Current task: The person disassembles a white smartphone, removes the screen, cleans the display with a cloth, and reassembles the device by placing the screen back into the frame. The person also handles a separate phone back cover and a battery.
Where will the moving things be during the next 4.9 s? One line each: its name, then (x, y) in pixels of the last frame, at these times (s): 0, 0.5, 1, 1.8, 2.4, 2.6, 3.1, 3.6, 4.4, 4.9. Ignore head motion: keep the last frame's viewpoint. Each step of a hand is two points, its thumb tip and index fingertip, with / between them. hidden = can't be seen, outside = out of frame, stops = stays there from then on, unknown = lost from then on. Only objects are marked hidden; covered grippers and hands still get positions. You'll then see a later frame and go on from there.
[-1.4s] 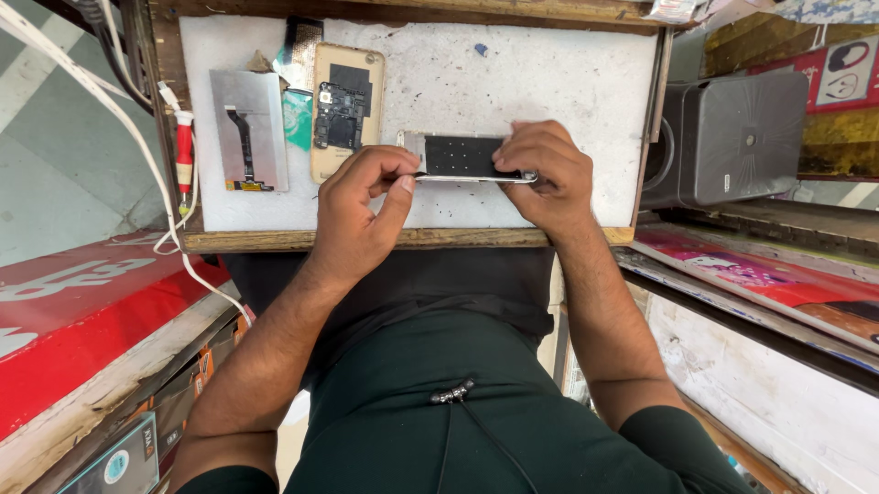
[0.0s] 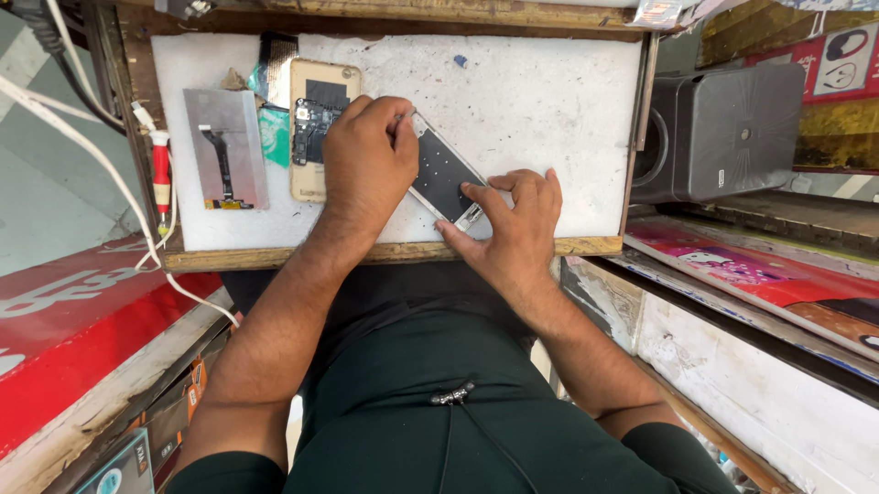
white smartphone frame with black inner panel: (439, 174) (437, 173) (440, 176) (450, 173) (435, 172) (429, 166) (414, 153) (427, 168) (412, 154) (416, 165)
left hand: (408, 120)/(408, 110) (405, 121)/(407, 117) (412, 129)/(414, 126) (433, 138)/(433, 140) (428, 121)/(426, 114) (426, 129)/(422, 121) (439, 198)/(445, 181) (419, 138)/(420, 123) (452, 218)/(452, 210) (415, 101)/(409, 97)
right hand: (442, 229)/(468, 190) (441, 230)/(467, 193) (440, 229)/(466, 192) (444, 224)/(468, 188) (448, 231)/(461, 194) (444, 226)/(458, 183) (444, 223)/(448, 145) (439, 233)/(446, 151) (451, 223)/(447, 152) (434, 221)/(441, 143)

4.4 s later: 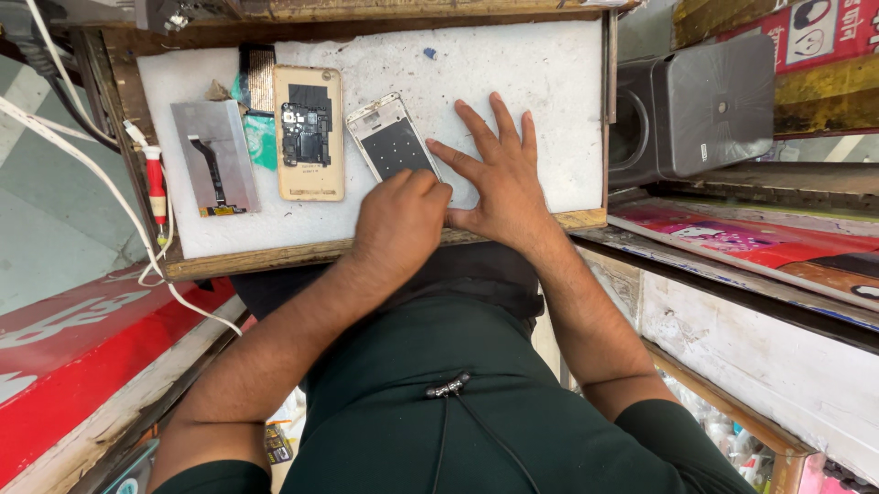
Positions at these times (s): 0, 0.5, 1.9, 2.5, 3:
left hand: (440, 211)/(439, 203) (392, 100)/(386, 97) (423, 159)/(413, 162) (412, 177)/(408, 171) (389, 189)/(380, 190)
right hand: (440, 217)/(429, 148) (423, 216)/(422, 139) (422, 212)/(423, 141) (435, 216)/(435, 133) (442, 207)/(448, 180)

